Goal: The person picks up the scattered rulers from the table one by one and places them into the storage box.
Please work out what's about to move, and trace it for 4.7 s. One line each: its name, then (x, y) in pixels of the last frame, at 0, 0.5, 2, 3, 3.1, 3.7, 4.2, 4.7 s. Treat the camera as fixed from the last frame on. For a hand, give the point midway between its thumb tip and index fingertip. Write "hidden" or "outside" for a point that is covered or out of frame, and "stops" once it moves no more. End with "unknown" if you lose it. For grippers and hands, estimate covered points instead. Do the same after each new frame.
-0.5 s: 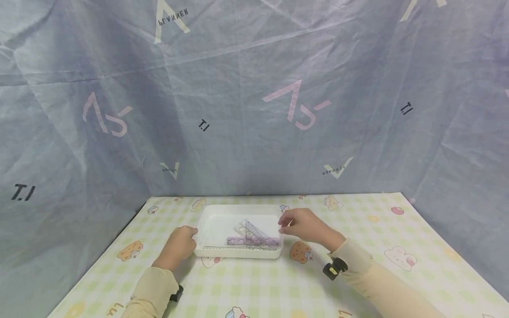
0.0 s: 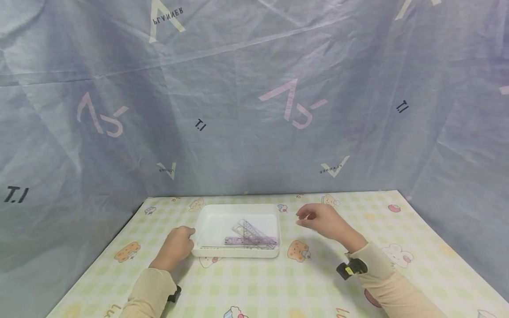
clear purple protractor: (313, 224) (313, 224) (307, 225) (299, 226) stops
right hand: (298, 221) (313, 217) (315, 227) (305, 226) (303, 226) (302, 228) (305, 228) (307, 227)

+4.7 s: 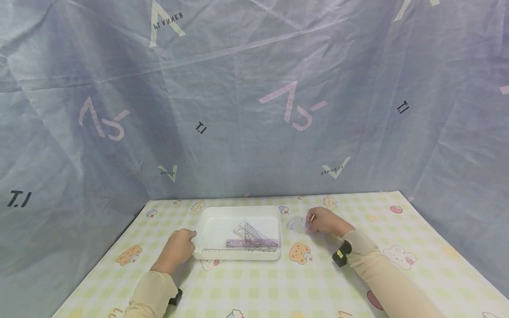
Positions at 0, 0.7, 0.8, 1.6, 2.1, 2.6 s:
clear purple protractor: (299, 224) (298, 212) (295, 211) (256, 226) (249, 231) (248, 235)
right hand: (309, 229) (305, 209) (302, 208) (261, 222) (255, 227) (252, 230)

